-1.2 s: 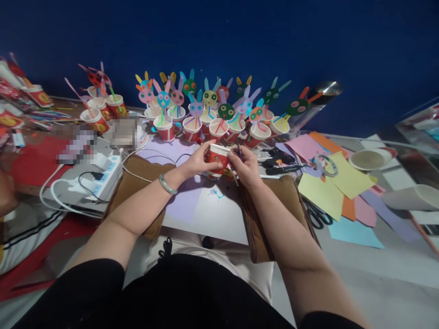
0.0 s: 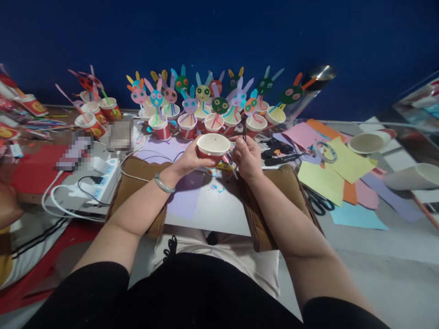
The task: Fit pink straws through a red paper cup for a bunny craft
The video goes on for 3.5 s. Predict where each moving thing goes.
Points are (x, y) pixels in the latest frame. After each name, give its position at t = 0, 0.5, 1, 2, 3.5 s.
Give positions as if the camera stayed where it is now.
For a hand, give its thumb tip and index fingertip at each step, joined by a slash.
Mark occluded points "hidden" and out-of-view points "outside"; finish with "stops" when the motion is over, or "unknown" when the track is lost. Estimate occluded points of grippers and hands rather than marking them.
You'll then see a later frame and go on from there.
small dark scissors: (244, 131) (236, 150) (235, 149) (231, 144) (233, 153)
left hand: (218, 165)/(214, 140) (221, 164)/(218, 142) (221, 165)/(219, 145) (208, 137)/(225, 144) (226, 173)/(221, 148)
right hand: (238, 138)/(232, 142) (218, 157)/(220, 143) (219, 155)/(220, 143) (228, 146)/(218, 146) (214, 165)/(217, 139)

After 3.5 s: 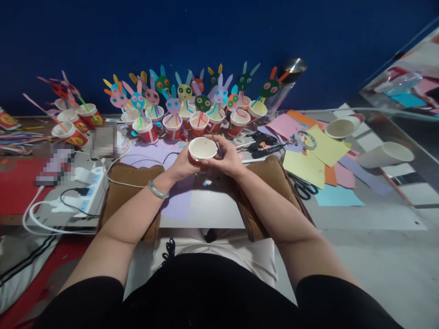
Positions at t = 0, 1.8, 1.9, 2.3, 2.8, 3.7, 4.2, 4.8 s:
red paper cup: (202, 152) (194, 146) (196, 146) (205, 151) (196, 148) (204, 152) (200, 150) (195, 146)
small dark scissors: (219, 150) (225, 132) (221, 139) (225, 144) (225, 136) (221, 151) (220, 151) (218, 148)
left hand: (214, 170)/(208, 145) (208, 160)/(196, 134) (210, 159)/(198, 136) (214, 165)/(213, 141) (207, 162)/(203, 139) (212, 170)/(208, 142) (212, 165)/(204, 141) (209, 158)/(200, 140)
right hand: (202, 163)/(203, 137) (215, 131)/(217, 142) (213, 141)/(208, 146) (213, 150)/(210, 140) (221, 143)/(213, 144) (207, 159)/(211, 142) (206, 156)/(208, 142) (211, 153)/(216, 154)

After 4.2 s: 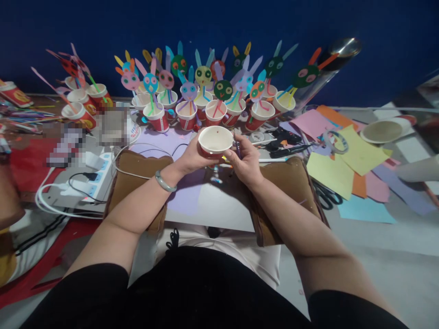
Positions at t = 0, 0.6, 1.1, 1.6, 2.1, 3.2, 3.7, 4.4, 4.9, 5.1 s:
small dark scissors: (238, 147) (237, 144) (236, 150) (239, 151) (232, 150) (230, 145) stops
left hand: (228, 162)/(220, 134) (225, 154)/(215, 133) (225, 166)/(222, 135) (223, 164)/(219, 133) (219, 143)/(212, 130) (221, 150)/(213, 130) (220, 152)/(208, 129) (221, 152)/(206, 132) stops
right hand: (223, 152)/(224, 136) (229, 149)/(233, 150) (228, 154)/(228, 153) (227, 154)/(231, 144) (222, 155)/(230, 155) stops

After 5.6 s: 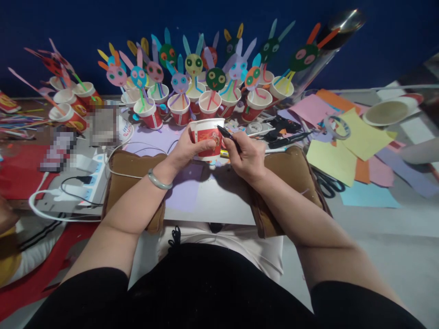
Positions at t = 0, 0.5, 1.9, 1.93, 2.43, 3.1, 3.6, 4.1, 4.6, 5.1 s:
red paper cup: (207, 138) (207, 140) (208, 142) (208, 142) (208, 145) (208, 146) (209, 148) (213, 143) stops
small dark scissors: (228, 136) (230, 135) (235, 136) (235, 136) (233, 138) (231, 139) (233, 139) (256, 118) (238, 135) (250, 125)
pink straw: hidden hidden (229, 148) (229, 148) (231, 151) (232, 154) (233, 154) (234, 156) (237, 161) (236, 157)
left hand: (219, 142)/(214, 128) (216, 142)/(213, 128) (215, 144)/(212, 130) (215, 144)/(212, 131) (215, 146)/(218, 137) (213, 149)/(218, 143) (211, 148)/(218, 142) (212, 159)/(217, 132) (217, 168)/(222, 135) (216, 147)/(219, 136)
right hand: (224, 139)/(227, 144) (226, 140)/(231, 144) (228, 143)/(235, 141) (228, 142)/(235, 141) (228, 145)/(234, 144) (228, 148)/(235, 148) (233, 147)/(237, 149) (256, 125)/(248, 137) (227, 138)/(238, 145) (239, 135)/(236, 132)

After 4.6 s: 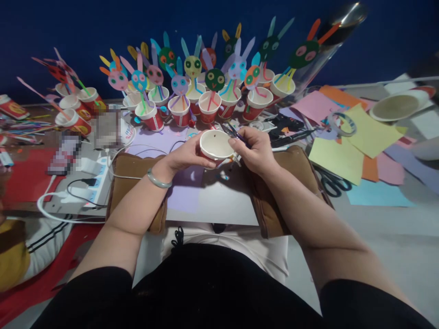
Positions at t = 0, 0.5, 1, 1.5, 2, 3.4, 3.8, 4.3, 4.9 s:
small dark scissors: (237, 136) (248, 126) (236, 141) (251, 131) (242, 132) (247, 132) (247, 131) (246, 130) (239, 132)
left hand: (217, 169)/(221, 136) (215, 149)/(219, 137) (221, 159)/(219, 134) (223, 158)/(214, 127) (225, 164)/(218, 130) (223, 158)/(212, 132) (223, 159)/(212, 132) (223, 158)/(213, 133) (224, 167)/(216, 137)
right hand: (225, 140)/(238, 146) (237, 136)/(235, 133) (230, 151)/(231, 149) (237, 135)/(240, 129) (233, 136)/(238, 142) (234, 130)/(240, 138) (236, 129)/(241, 138) (234, 129)/(240, 138) (228, 135)/(237, 144)

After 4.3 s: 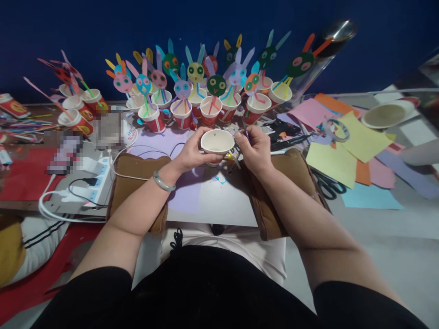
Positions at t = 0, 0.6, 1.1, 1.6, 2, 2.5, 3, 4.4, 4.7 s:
left hand: (224, 160)/(214, 136) (225, 168)/(218, 139) (225, 166)/(217, 137) (225, 165)/(216, 138) (226, 163)/(216, 138) (226, 162)/(216, 138) (225, 163)/(216, 137) (213, 151)/(217, 129) (212, 155)/(222, 128)
right hand: (235, 132)/(240, 141) (229, 138)/(238, 147) (231, 137)/(239, 146) (229, 134)/(240, 146) (235, 132)/(241, 145) (237, 131)/(240, 144) (239, 130)/(240, 143) (243, 128)/(239, 147) (235, 151)/(237, 149)

